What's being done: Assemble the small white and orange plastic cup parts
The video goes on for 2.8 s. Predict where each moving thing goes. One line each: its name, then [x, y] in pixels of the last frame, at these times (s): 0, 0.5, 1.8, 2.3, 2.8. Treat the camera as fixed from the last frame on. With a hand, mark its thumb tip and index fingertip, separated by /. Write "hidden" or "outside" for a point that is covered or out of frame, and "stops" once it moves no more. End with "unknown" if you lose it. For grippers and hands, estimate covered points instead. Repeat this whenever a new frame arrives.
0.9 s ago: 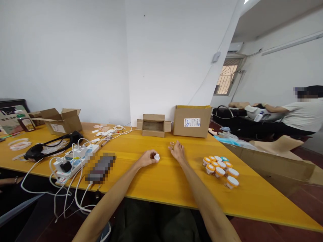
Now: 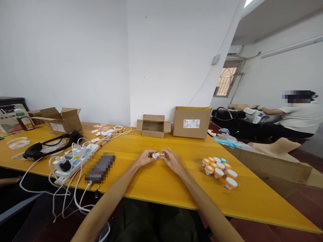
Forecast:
right hand: [161, 157]/[159, 155] [160, 159]/[156, 157] [159, 158]/[157, 157] [159, 155]/[159, 162] [159, 154]/[159, 159]

